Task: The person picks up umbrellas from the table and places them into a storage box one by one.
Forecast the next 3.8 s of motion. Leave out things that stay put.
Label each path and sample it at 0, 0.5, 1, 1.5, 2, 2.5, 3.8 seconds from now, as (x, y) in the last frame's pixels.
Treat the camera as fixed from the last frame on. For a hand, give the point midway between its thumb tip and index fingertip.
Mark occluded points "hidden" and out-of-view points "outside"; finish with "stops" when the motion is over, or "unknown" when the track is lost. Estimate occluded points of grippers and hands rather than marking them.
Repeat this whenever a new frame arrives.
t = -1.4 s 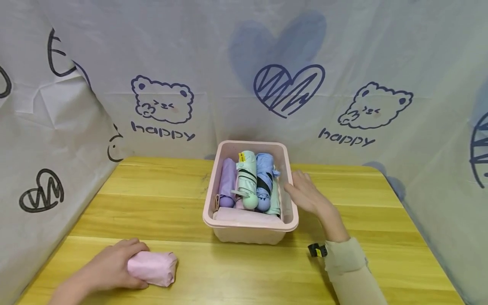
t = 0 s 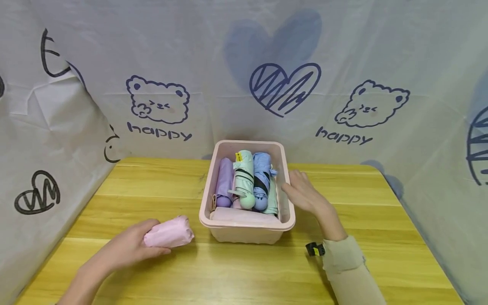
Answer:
pink folded umbrella: (168, 234) (173, 209) (178, 183) (197, 157) (221, 146) (227, 157) (226, 179)
left hand: (169, 238) (177, 213) (185, 184) (204, 153) (221, 137) (228, 144) (227, 158)

